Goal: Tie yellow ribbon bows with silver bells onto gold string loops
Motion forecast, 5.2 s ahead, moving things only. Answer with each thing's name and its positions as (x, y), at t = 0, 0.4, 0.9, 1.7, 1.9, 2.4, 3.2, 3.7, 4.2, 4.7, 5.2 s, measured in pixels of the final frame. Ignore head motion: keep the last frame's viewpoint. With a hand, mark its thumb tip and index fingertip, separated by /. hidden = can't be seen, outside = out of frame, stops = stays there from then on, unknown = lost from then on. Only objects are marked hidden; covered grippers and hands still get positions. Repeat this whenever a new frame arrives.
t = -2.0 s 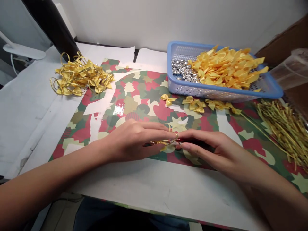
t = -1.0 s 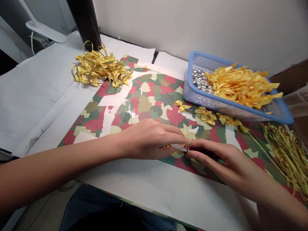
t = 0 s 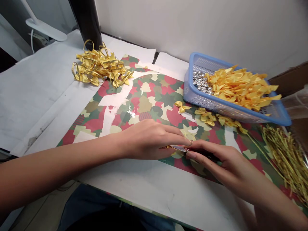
thread snips: (193, 151) (194, 151) (194, 151) (194, 151) (195, 151) (195, 151) (216, 138) (226, 130) (248, 140) stops
yellow bow with bell and loop: (167, 148) (168, 147) (168, 148) (169, 148) (170, 148) (170, 148) (175, 146) (173, 146) (174, 151) (173, 117) (69, 38)
left hand: (171, 145)/(189, 146) (174, 146)/(190, 145) (174, 146)/(191, 145) (174, 146)/(191, 146) (174, 147)/(192, 146) (174, 146)/(192, 146) (181, 131)/(172, 141) (173, 107)/(166, 115) (177, 133)/(173, 135) (166, 93)/(162, 104) (73, 17)/(74, 24)
right hand: (189, 154)/(182, 154) (190, 154)/(182, 153) (189, 154)/(182, 152) (188, 153)/(178, 148) (189, 153)/(178, 149) (190, 152)/(179, 149) (206, 139)/(200, 135) (213, 128)/(210, 124) (178, 132)/(174, 133) (186, 130)/(183, 134) (186, 131)/(183, 135)

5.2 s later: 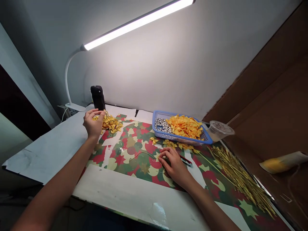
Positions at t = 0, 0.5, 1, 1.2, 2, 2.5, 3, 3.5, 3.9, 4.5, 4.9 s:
gold string: (145, 153) (145, 153) (150, 154) (147, 153) (157, 112) (159, 100) (145, 99) (136, 102) (132, 106) (131, 94) (151, 104)
left hand: (104, 112)/(104, 114) (111, 116)/(114, 118) (140, 156)/(135, 154) (140, 154)/(137, 156) (147, 110)/(149, 110) (146, 89)/(144, 92) (126, 80)/(124, 83) (110, 80)/(109, 82) (104, 82)/(104, 81) (124, 67)/(124, 71) (153, 91)/(152, 97)
right hand: (161, 157)/(160, 160) (165, 152)/(164, 152) (166, 148)/(165, 148) (152, 149)/(150, 147) (166, 108)/(163, 115) (175, 106)/(171, 115) (168, 118)/(167, 122) (166, 127)/(166, 127) (164, 134)/(158, 127) (160, 146)/(157, 142) (162, 111)/(144, 107)

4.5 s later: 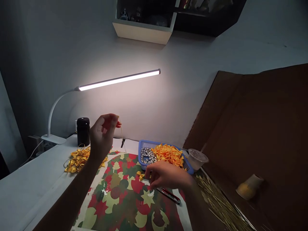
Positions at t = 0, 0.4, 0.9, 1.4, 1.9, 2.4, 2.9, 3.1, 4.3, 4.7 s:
gold string: (122, 136) (139, 145) (144, 149) (148, 149) (152, 141) (157, 145) (158, 145) (157, 147) (160, 167) (159, 158)
left hand: (118, 117)/(117, 118) (140, 135)/(139, 139) (146, 145)/(146, 149) (147, 147)/(144, 150) (148, 146)/(148, 147) (153, 154)/(155, 155) (157, 157)/(158, 159) (155, 155)/(157, 156) (158, 169)/(164, 176) (158, 163)/(163, 158)
right hand: (150, 187)/(147, 182) (148, 153)/(133, 150) (146, 153)/(141, 159) (157, 143)/(156, 142) (162, 141)/(156, 133) (158, 139)/(159, 134) (157, 139)/(161, 132) (156, 138)/(157, 135) (160, 171)/(154, 162) (156, 158)/(160, 155)

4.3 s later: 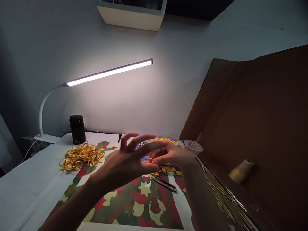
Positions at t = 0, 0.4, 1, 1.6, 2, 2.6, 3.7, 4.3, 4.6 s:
gold string: (153, 160) (152, 152) (150, 139) (157, 138) (159, 138) (160, 138) (145, 140) (152, 132) (155, 130)
left hand: (150, 162)/(156, 168) (151, 156)/(155, 151) (149, 141)/(148, 148) (156, 148)/(151, 155) (158, 150)/(153, 157) (157, 151)/(152, 159) (135, 141)/(148, 139) (127, 133)/(139, 137) (134, 133)/(141, 136)
right hand: (153, 164)/(147, 155) (148, 152)/(152, 149) (153, 134)/(159, 132) (159, 128)/(166, 127) (163, 126)/(170, 126) (165, 126)/(172, 126) (149, 134)/(151, 134) (162, 129)/(165, 129) (161, 130)/(164, 129)

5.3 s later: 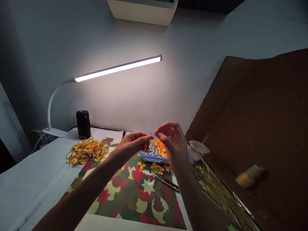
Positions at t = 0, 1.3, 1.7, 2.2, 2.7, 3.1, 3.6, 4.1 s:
left hand: (155, 136)/(154, 142) (154, 139)/(154, 143) (154, 140)/(153, 146) (153, 139)/(152, 144) (152, 137)/(150, 142) (151, 137)/(149, 142) (151, 138)/(148, 142) (155, 144)/(153, 146)
right hand: (159, 133)/(164, 129) (159, 136)/(157, 137) (157, 137)/(158, 140) (157, 139)/(157, 140) (155, 143)/(158, 134) (155, 140)/(159, 135) (158, 140)/(162, 134) (160, 142)/(163, 134)

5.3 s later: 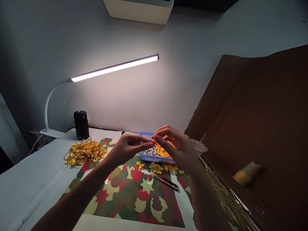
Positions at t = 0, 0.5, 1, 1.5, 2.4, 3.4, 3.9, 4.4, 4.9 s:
gold string: (154, 140) (153, 139) (150, 139) (146, 140) (146, 141) (146, 142) (147, 142) (146, 142) (149, 143)
left hand: (155, 145)/(156, 148) (152, 143)/(148, 148) (149, 139)/(147, 145) (146, 139)/(143, 145) (144, 137)/(142, 142) (144, 139)/(141, 143) (145, 140)/(142, 144) (141, 136)/(139, 140) (146, 145)/(149, 142)
right hand: (154, 137)/(154, 141) (158, 135)/(157, 140) (154, 143)/(153, 135) (147, 142)/(147, 141) (149, 145)/(149, 144) (150, 143)/(149, 145) (148, 144)/(150, 146) (149, 144)/(150, 146) (150, 144)/(152, 145)

